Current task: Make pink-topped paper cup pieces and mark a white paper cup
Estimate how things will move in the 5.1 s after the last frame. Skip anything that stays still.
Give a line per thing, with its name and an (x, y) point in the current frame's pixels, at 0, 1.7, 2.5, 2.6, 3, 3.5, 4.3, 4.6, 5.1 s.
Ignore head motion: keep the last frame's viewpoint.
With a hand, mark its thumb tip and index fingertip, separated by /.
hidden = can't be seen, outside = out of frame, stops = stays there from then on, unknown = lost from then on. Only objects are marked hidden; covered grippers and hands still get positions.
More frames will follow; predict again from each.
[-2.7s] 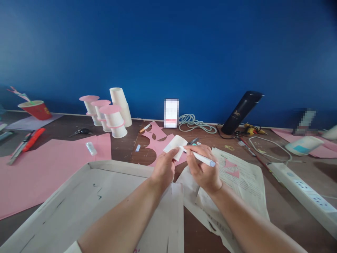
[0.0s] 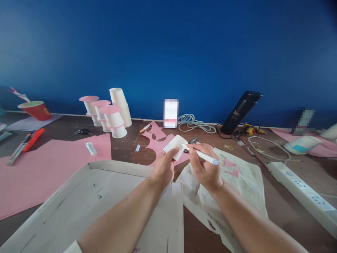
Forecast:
white paper cup: (176, 148) (176, 147) (188, 148) (190, 146) (183, 151) (177, 149) stops
white marker with pale blue end: (201, 155) (207, 150) (203, 146) (202, 145) (200, 143) (204, 155) stops
left hand: (179, 147)/(179, 143) (180, 146)/(181, 143) (200, 166)/(199, 155) (194, 156)/(196, 150) (178, 147)/(181, 144) (176, 146)/(174, 143) (178, 145)/(177, 143) (175, 145)/(175, 144) (174, 145)/(172, 143)
right hand: (192, 150)/(188, 146) (198, 145)/(195, 139) (196, 139)/(190, 143) unknown

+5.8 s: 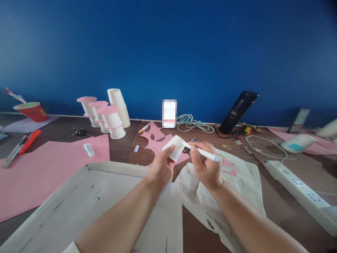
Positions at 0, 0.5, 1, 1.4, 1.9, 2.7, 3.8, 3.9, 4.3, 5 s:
white marker with pale blue end: (202, 153) (200, 154) (202, 152) (201, 152) (199, 154) (198, 156) (197, 156) (196, 156) (196, 156) (199, 156)
right hand: (193, 148)/(190, 145) (190, 150)/(187, 147) (194, 150)/(190, 144) (193, 150)/(191, 142) (191, 151)/(187, 143) (189, 152)/(184, 145) (187, 153)/(183, 147) (187, 153)/(183, 147) (187, 152)/(183, 147) (191, 152)/(186, 146)

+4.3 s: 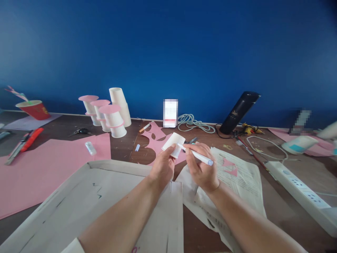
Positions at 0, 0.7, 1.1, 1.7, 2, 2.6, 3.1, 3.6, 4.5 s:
white paper cup: (174, 145) (173, 145) (174, 145) (174, 144) (174, 145) (163, 140) (165, 139) (167, 136) (170, 137)
white marker with pale blue end: (197, 155) (201, 155) (201, 154) (200, 154) (201, 150) (206, 142) (201, 142) (196, 143) (202, 140)
left hand: (175, 144)/(175, 141) (172, 144)/(172, 141) (172, 143)/(171, 140) (171, 143)/(171, 140) (171, 143)/(170, 140) (163, 139)/(164, 139) (169, 143)/(166, 146) (171, 143)/(170, 143) (171, 142)/(171, 140)
right hand: (188, 152)/(184, 146) (192, 151)/(187, 146) (192, 151)/(188, 145) (192, 150)/(187, 145) (193, 150)/(190, 141) (200, 141)/(201, 133) (197, 145)/(197, 136) (194, 145)/(193, 139) (196, 141)/(196, 135)

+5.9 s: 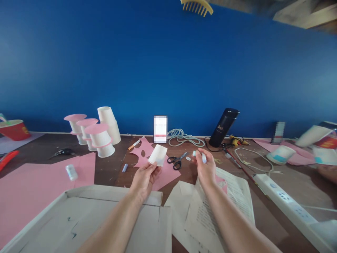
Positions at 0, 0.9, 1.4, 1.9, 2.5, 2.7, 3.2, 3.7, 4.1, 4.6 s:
white paper cup: (158, 155) (159, 157) (160, 157) (160, 157) (162, 156) (168, 158) (171, 164) (167, 168) stops
white marker with pale blue end: (203, 157) (195, 159) (195, 159) (194, 158) (196, 156) (195, 156) (193, 157) (189, 158) (186, 159) (184, 161)
small round teal cap: (194, 153) (186, 165) (186, 165) (186, 165) (186, 165) hidden hidden hidden hidden hidden
left hand: (157, 163)/(157, 161) (157, 163)/(157, 162) (158, 163)/(159, 161) (158, 163)/(160, 161) (159, 164)/(160, 161) (163, 166)/(166, 162) (168, 170)/(170, 167) (158, 175)/(159, 165) (167, 167)/(160, 151) (172, 169)/(167, 157)
right hand: (197, 151)/(199, 149) (190, 158)/(190, 154) (191, 157)/(192, 155) (189, 156)/(191, 154) (189, 153)/(191, 150) (189, 154)/(190, 150) (188, 156)/(189, 151) (185, 157)/(185, 154) (181, 158)/(182, 154) (175, 160)/(177, 157)

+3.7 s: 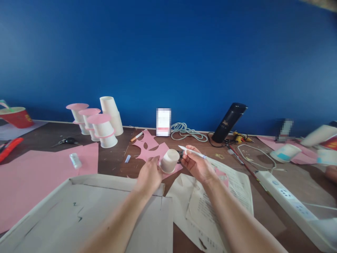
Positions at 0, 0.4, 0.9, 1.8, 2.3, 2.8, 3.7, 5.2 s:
left hand: (160, 167)/(162, 158) (170, 160)/(163, 144) (175, 162)/(170, 150) (174, 161)/(171, 152) (174, 161)/(170, 152) (173, 161)/(169, 151) (174, 161)/(170, 152) (175, 163)/(170, 152)
right hand: (188, 151)/(188, 148) (184, 151)/(185, 148) (178, 153)/(179, 150) (176, 153)/(178, 150) (176, 153)/(178, 151) (176, 153)/(178, 150) (177, 154)/(180, 153) (183, 151)/(182, 150)

